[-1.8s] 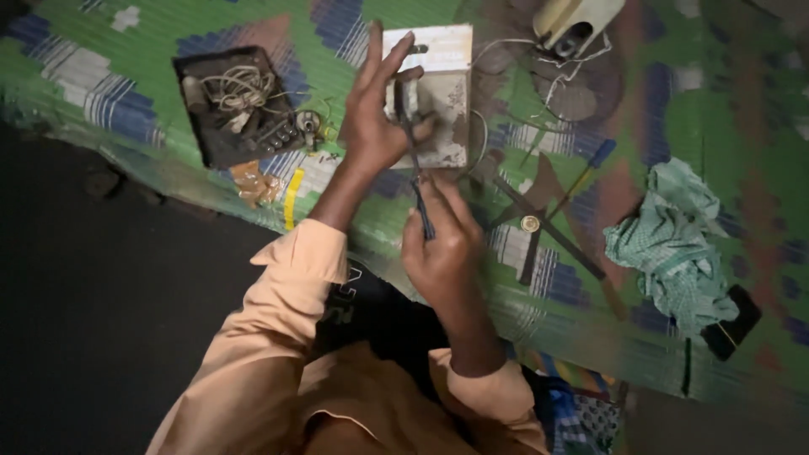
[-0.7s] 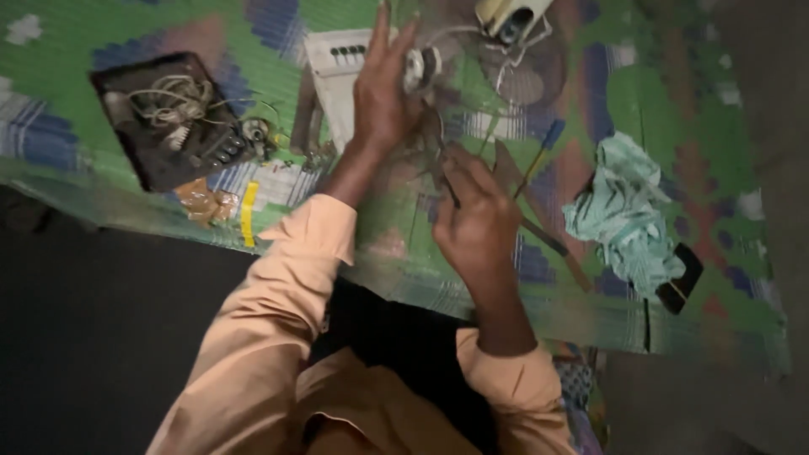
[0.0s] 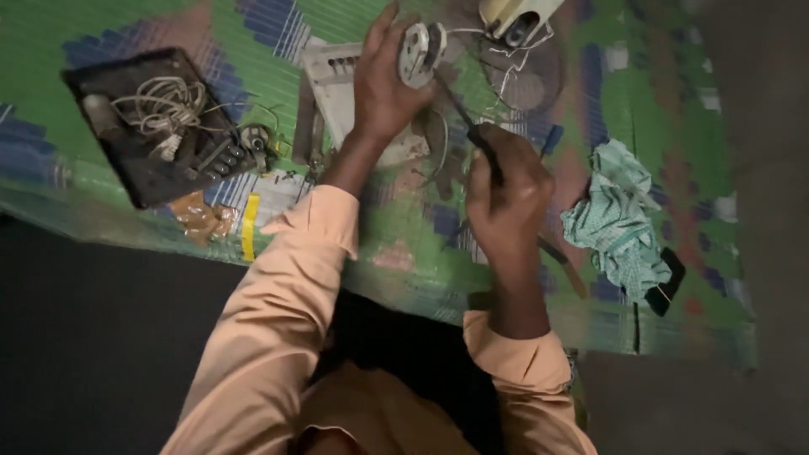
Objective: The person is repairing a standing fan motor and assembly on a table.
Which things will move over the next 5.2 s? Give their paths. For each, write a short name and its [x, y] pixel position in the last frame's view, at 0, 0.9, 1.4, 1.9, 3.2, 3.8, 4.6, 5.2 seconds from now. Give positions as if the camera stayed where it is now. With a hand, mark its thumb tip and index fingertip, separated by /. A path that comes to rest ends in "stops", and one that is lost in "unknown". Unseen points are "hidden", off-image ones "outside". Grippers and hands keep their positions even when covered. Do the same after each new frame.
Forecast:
white plastic fan base with neck: [348, 99] [353, 97] [369, 108] [386, 85] [420, 73] [446, 100] [454, 104] [448, 111]
black-handled screwdriver: [477, 134] [480, 165] [514, 207] [539, 191] [600, 200] [589, 229] [594, 239] [568, 254]
left hand: [430, 82]/[413, 19] [439, 93]/[414, 31] [469, 124]/[464, 61] [492, 78]/[494, 31] [478, 131]/[500, 75] [481, 180]/[504, 143] [497, 184]/[520, 152] [494, 189]/[513, 171]
right hand: [483, 152]/[484, 129] [474, 186]/[491, 159] [514, 227]/[525, 203] [527, 213]/[547, 190] [610, 218]/[619, 211] [601, 240]/[639, 229] [624, 254]/[643, 249] [593, 270]/[604, 261]

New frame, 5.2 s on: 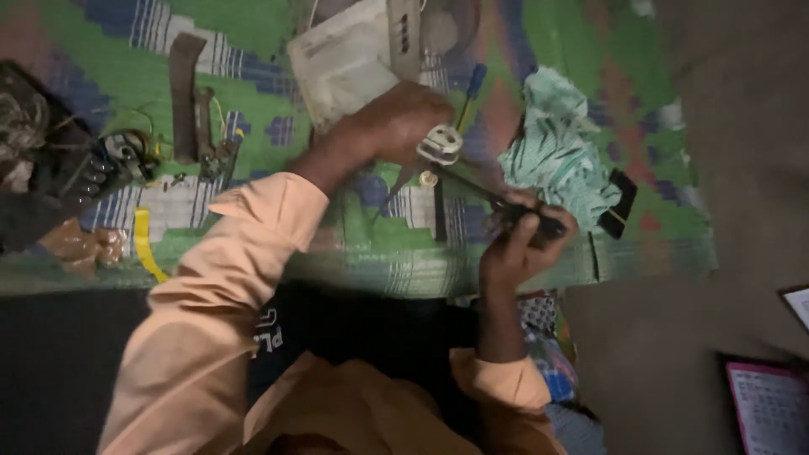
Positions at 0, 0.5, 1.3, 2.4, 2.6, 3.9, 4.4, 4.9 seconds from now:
white plastic fan base with neck: [354, 70] [364, 74] [357, 85] [384, 32] [391, 42] [352, 48] [295, 45] [299, 58]
black-handled screwdriver: [506, 207] [510, 208] [484, 209] [480, 199] [478, 198] hidden [469, 117] [426, 212]
left hand: [425, 148]/[441, 124] [425, 158]/[439, 117] [395, 158]/[425, 150] [428, 64]/[435, 72] [396, 91]/[402, 94] [380, 141]/[356, 101] [308, 111]/[342, 100] [317, 128]/[340, 116]
right hand: [532, 220]/[543, 208] [528, 214]/[538, 205] [497, 216]/[509, 205] [508, 197]/[496, 190] [506, 197]/[502, 192] [378, 71]/[366, 70] [499, 89]/[475, 105] [448, 220]/[453, 213]

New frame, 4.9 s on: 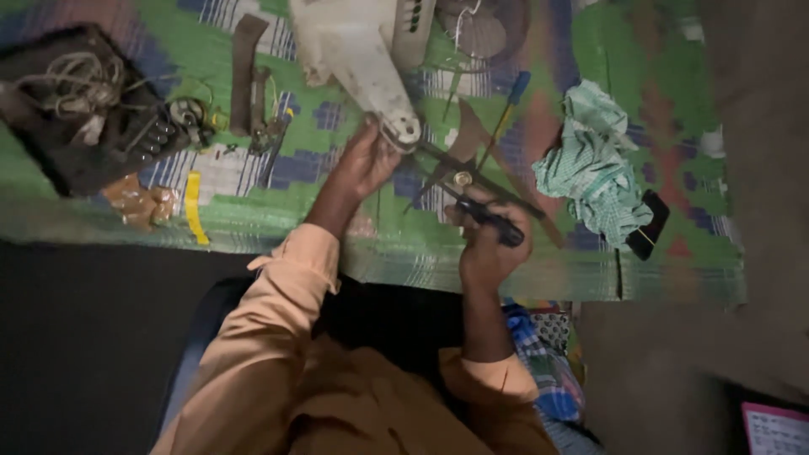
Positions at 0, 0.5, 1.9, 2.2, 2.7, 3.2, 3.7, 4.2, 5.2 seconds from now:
black-handled screwdriver: [468, 206] [447, 188] [446, 179] [446, 179] [430, 181] [451, 180] [442, 174] [444, 179] [440, 170]
left hand: [368, 117]/[391, 108] [379, 126]/[382, 97] [380, 129]/[393, 106] [380, 128]/[395, 112] [379, 129]/[400, 114] [380, 128]/[394, 113] [383, 127]/[394, 108] stops
right hand: [490, 216]/[494, 210] [445, 195]/[460, 186] [447, 180]/[450, 175] [446, 181]/[452, 176] [423, 181]/[429, 178] [451, 181]/[455, 180] [440, 172]/[443, 168] [450, 176]/[450, 172] [443, 170]/[445, 168]

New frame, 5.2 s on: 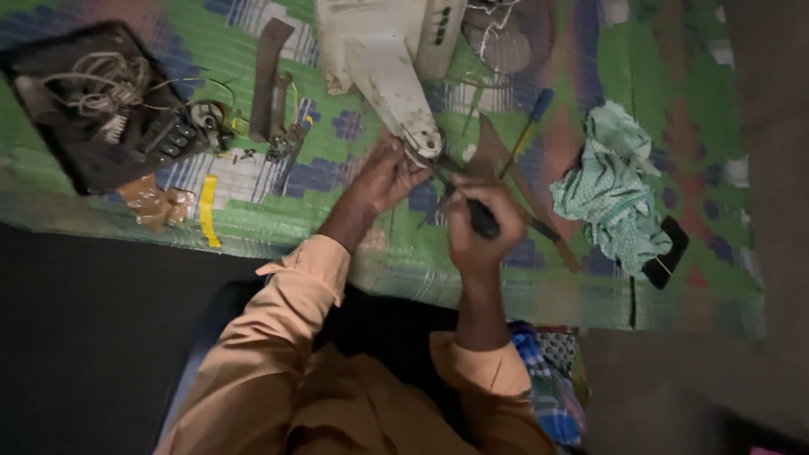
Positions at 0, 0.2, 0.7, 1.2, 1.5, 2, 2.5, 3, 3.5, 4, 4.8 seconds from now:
white plastic fan base with neck: [380, 56] [384, 58] [376, 44] [377, 43] [377, 43] [373, 42] [379, 42] stops
black-handled screwdriver: [458, 193] [458, 193] [477, 168] [473, 144] [473, 137] [468, 135] [489, 136] [502, 131] [496, 141] [480, 154] [471, 156]
left hand: [399, 136]/[413, 118] [401, 140]/[416, 127] [389, 104]/[414, 99] [390, 107]/[416, 104] [387, 105]/[411, 102] [383, 104]/[410, 101] [386, 107]/[408, 107] stops
right hand: [460, 194]/[463, 191] [459, 191]/[462, 189] [471, 162]/[476, 157] [461, 138]/[471, 130] [465, 131]/[472, 125] [460, 123]/[466, 121] [480, 130]/[484, 127] [488, 114]/[493, 119] [482, 123]/[489, 130] [469, 142]/[475, 140] [460, 148]/[465, 143]

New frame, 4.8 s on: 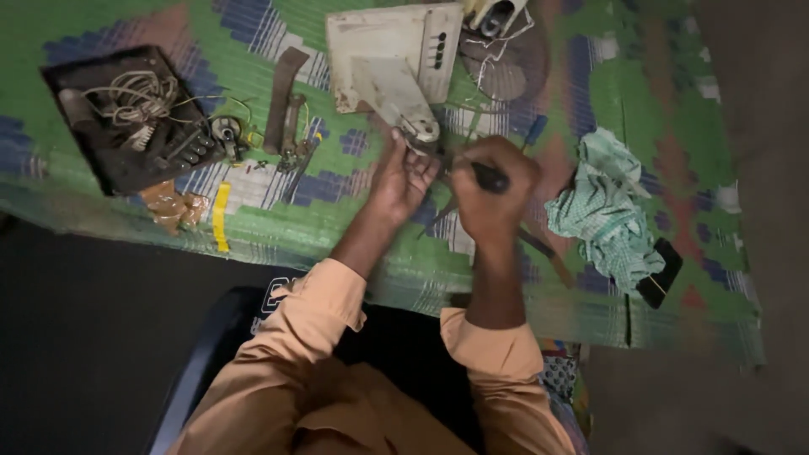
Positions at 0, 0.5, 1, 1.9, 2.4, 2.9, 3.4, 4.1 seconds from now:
black-handled screwdriver: [473, 169] [466, 187] [490, 175] [452, 180] [503, 170] [503, 133] [512, 120] [508, 124]
left hand: [394, 130]/[412, 133] [392, 130]/[412, 134] [397, 137]/[413, 132] [393, 140]/[410, 138] [393, 115]/[413, 115] [395, 110]/[416, 110] stops
right hand: [462, 162]/[467, 158] [458, 176]/[463, 172] [475, 168]/[478, 162] [445, 176]/[452, 170] [499, 169]/[508, 166] [518, 131]/[518, 129] [517, 114]/[519, 115] [511, 120]/[517, 117]

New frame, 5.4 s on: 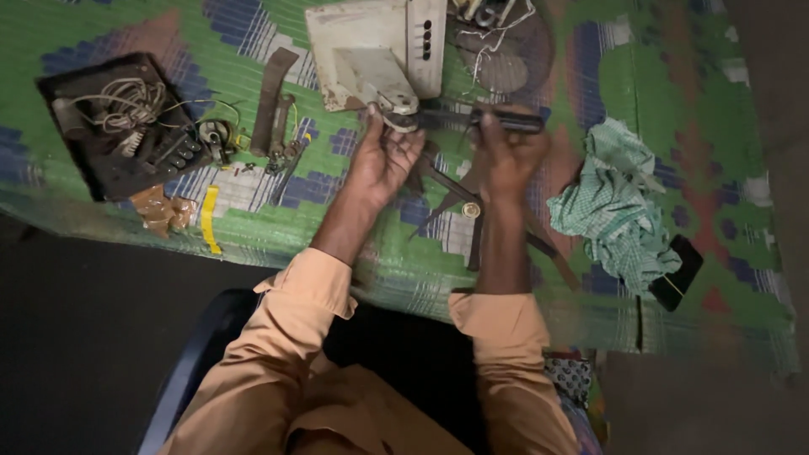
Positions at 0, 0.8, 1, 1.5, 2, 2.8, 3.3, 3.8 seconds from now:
black-handled screwdriver: [484, 119] [474, 127] [481, 127] [478, 127] [472, 128] [467, 127] [462, 132] [472, 131]
right hand: [486, 117]/[491, 113] [476, 128]/[486, 119] [483, 124]/[489, 119] [481, 125]/[487, 118] [472, 129]/[481, 123] [467, 130]/[480, 124] [464, 135]/[476, 125] [470, 133]/[485, 126]

